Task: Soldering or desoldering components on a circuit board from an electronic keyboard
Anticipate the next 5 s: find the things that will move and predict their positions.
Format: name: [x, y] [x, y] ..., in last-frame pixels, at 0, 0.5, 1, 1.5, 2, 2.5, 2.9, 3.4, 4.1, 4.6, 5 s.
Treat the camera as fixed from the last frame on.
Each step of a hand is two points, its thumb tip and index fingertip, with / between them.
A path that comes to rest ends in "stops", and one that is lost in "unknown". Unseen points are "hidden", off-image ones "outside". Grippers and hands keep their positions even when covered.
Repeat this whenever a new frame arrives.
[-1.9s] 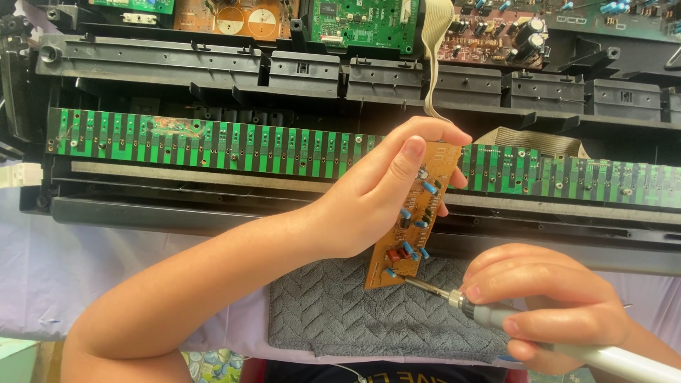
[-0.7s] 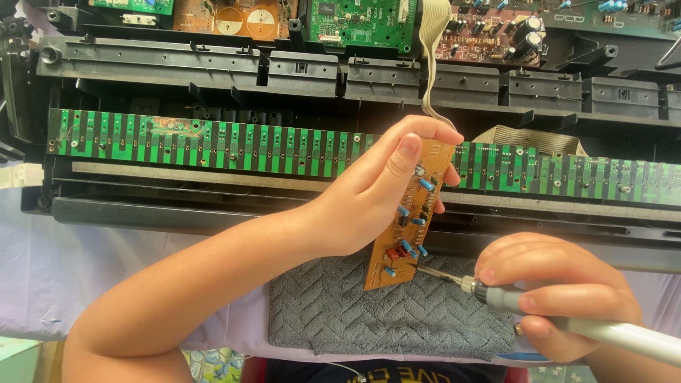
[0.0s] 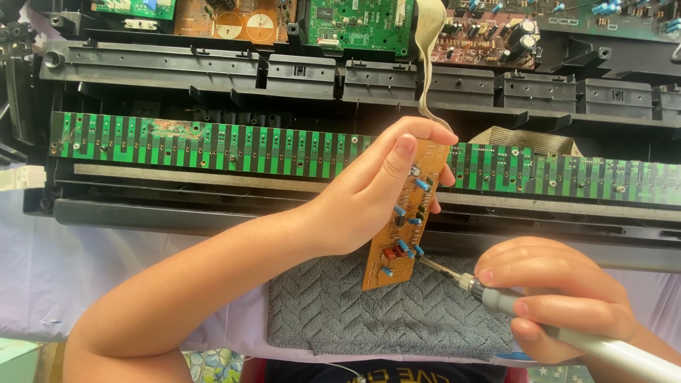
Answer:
white and grey soldering iron: [537, 314] [536, 325] [543, 302] [543, 281] [541, 262] [537, 259] [534, 267] [523, 282] [523, 313] [519, 322] [516, 326]
left hand: [412, 141]/[454, 148] [411, 141]/[454, 147] [411, 140]/[455, 149] [411, 140]/[454, 151] [413, 144]/[458, 155] [416, 144]/[461, 158] [415, 143]/[460, 156] [418, 154]/[462, 166] [406, 141]/[455, 149] [404, 142]/[452, 149] [403, 143]/[449, 148]
right hand: [525, 325]/[518, 306] [526, 337]/[515, 320] [545, 315]/[534, 299] [539, 290]/[529, 273] [558, 266]/[545, 252] [544, 266]/[535, 255] [535, 277]/[524, 260] [516, 298]/[502, 278] [518, 329]/[503, 307] [513, 342]/[499, 321] [509, 347]/[496, 327]

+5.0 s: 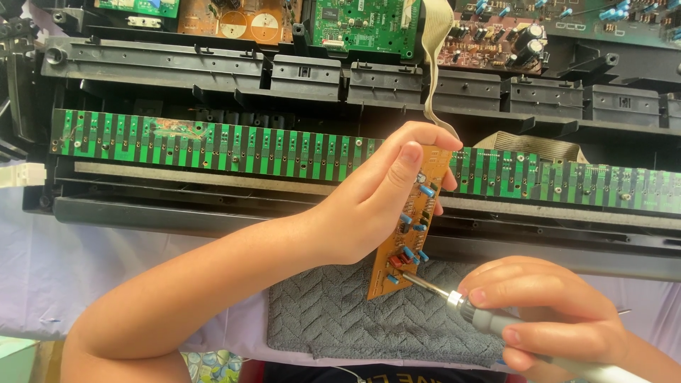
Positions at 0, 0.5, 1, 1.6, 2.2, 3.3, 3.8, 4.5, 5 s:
orange circuit board with blue capacitors: [410, 221] [411, 221] [411, 220] [411, 220] [415, 219] [424, 226] [424, 224] [423, 231] [419, 239]
white and grey soldering iron: [524, 335] [527, 333] [536, 334] [530, 337] [556, 299] [593, 274] [592, 292] [580, 301] [601, 279]
left hand: [414, 148]/[459, 154] [416, 147]/[460, 153] [416, 147]/[461, 152] [416, 145]/[461, 152] [423, 153]/[471, 158] [432, 159]/[488, 172] [428, 150]/[483, 164] [431, 154]/[488, 177] [440, 167]/[490, 194]
right hand: [517, 357]/[503, 336] [523, 352]/[510, 335] [536, 356]/[521, 337] [523, 357]/[509, 337] [566, 322]/[557, 295] [623, 310]/[585, 241] [621, 328]/[603, 293] [612, 334]/[597, 299] [667, 326]/[593, 261]

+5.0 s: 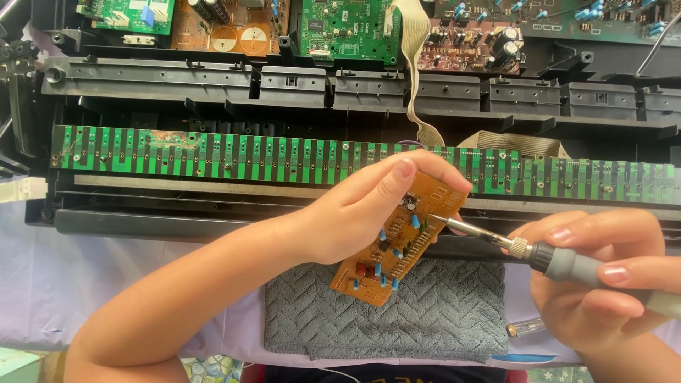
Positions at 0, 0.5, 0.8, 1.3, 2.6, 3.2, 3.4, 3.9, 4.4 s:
orange circuit board with blue capacitors: [398, 235] [396, 228] [395, 227] [396, 225] [393, 222] [393, 222] [389, 222] stops
white and grey soldering iron: [577, 268] [569, 271] [571, 266] [561, 272] [550, 280] [547, 286] [538, 296] [533, 295] [554, 248]
left hand: [412, 165]/[465, 190] [404, 153]/[460, 174] [403, 153]/[457, 173] [404, 151]/[455, 171] [401, 152]/[452, 168] [401, 150]/[453, 168] [402, 153]/[453, 172] [400, 151]/[446, 170] [401, 149]/[445, 170]
right hand: [636, 310]/[571, 252] [612, 307]/[555, 236] [612, 303]/[563, 238] [604, 312]/[576, 265] [575, 307]/[568, 277] [576, 319]/[565, 288] [546, 320]/[545, 297] [524, 306]/[524, 290] [549, 249]/[551, 232]

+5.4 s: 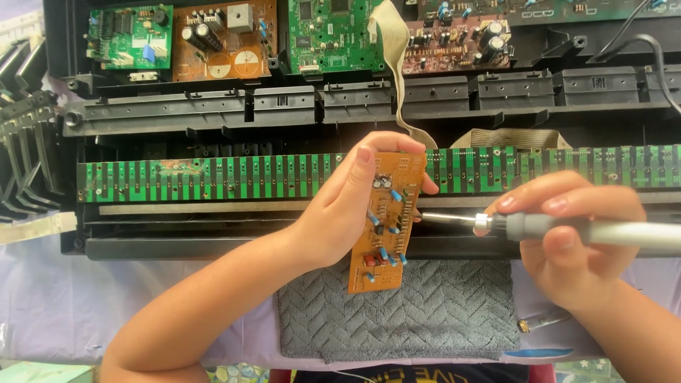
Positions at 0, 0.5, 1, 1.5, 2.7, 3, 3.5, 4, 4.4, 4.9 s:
white and grey soldering iron: [553, 229] [534, 228] [535, 239] [521, 243] [504, 249] [500, 247] [498, 281] [501, 306] [505, 313] [519, 281]
left hand: [366, 151]/[420, 156] [362, 142]/[413, 147] [363, 151]/[415, 150] [363, 151]/[415, 155] [366, 157]/[415, 159] [372, 163]/[420, 165] [370, 160]/[417, 164] [372, 160]/[417, 161] [372, 159]/[419, 162] [380, 169]/[432, 173]
right hand: [560, 230]/[560, 212] [559, 229]/[548, 212] [547, 239]/[539, 222] [522, 248]/[513, 231] [502, 262]/[487, 243] [475, 269]/[464, 224] [479, 306]/[456, 274] [487, 330]/[467, 298] [490, 336]/[468, 304] [508, 299]/[496, 277]

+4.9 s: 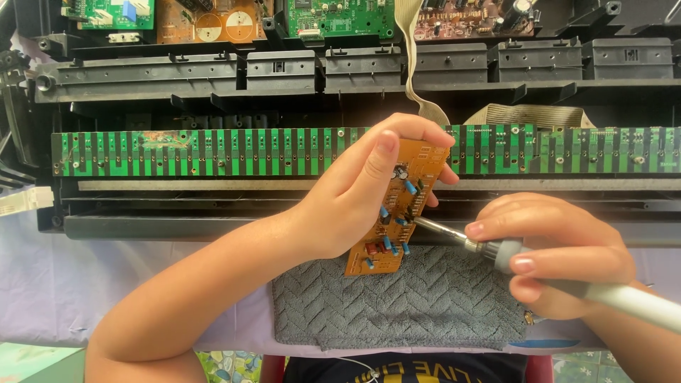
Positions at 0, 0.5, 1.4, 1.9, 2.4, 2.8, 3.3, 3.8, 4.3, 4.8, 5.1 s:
orange circuit board with blue capacitors: [395, 207] [393, 209] [393, 210] [393, 210] [394, 208] [396, 208] [394, 214] [399, 222] [399, 214] [395, 214] [394, 209]
white and grey soldering iron: [543, 270] [550, 273] [538, 267] [598, 215] [593, 219] [596, 220] [570, 240] [568, 218] [550, 235] [530, 248] [532, 243]
left hand: [393, 139]/[450, 148] [392, 137]/[445, 143] [392, 138]/[447, 147] [392, 137]/[447, 146] [393, 137]/[448, 142] [391, 135]/[447, 140] [382, 134]/[447, 138] [390, 148]/[456, 146] [374, 137]/[444, 131] [379, 139]/[446, 133] [379, 141]/[448, 119]
right hand: [528, 290]/[516, 265] [544, 296]/[534, 267] [511, 290]/[503, 262] [617, 248]/[614, 209] [589, 239]/[599, 209] [594, 239]/[603, 205] [540, 253]/[540, 234] [547, 236]/[548, 219] [523, 249]/[514, 242] [521, 269]/[503, 248] [530, 260]/[512, 243]

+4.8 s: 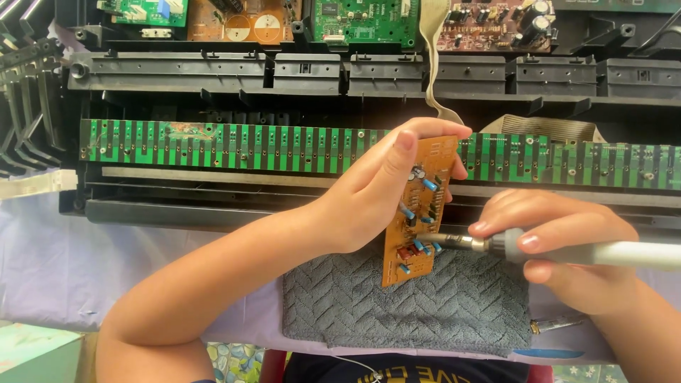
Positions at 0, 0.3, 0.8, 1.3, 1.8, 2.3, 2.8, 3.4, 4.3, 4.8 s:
orange circuit board with blue capacitors: [418, 211] [417, 206] [387, 158] [401, 162] [395, 160] [389, 157] [403, 155] [411, 178] [386, 166] [378, 163]
white and grey soldering iron: [546, 250] [549, 246] [561, 268] [581, 214] [576, 192] [573, 192] [600, 187] [628, 203] [523, 249] [462, 229]
left hand: [410, 138]/[470, 137] [410, 139]/[472, 124] [314, 136]/[388, 58] [393, 153]/[367, 63] [419, 151]/[361, 106] [407, 139]/[360, 94] [399, 127]/[386, 52] [409, 133]/[423, 57] [353, 105]/[415, 53] [344, 104]/[413, 54]
right hand: [536, 270]/[520, 249] [545, 261]/[528, 245] [552, 287]/[546, 269] [596, 227]/[589, 200] [592, 198]/[578, 179] [587, 204]/[579, 174] [592, 201]/[580, 171] [614, 217]/[581, 198] [542, 286]/[500, 263] [498, 254]/[479, 243]

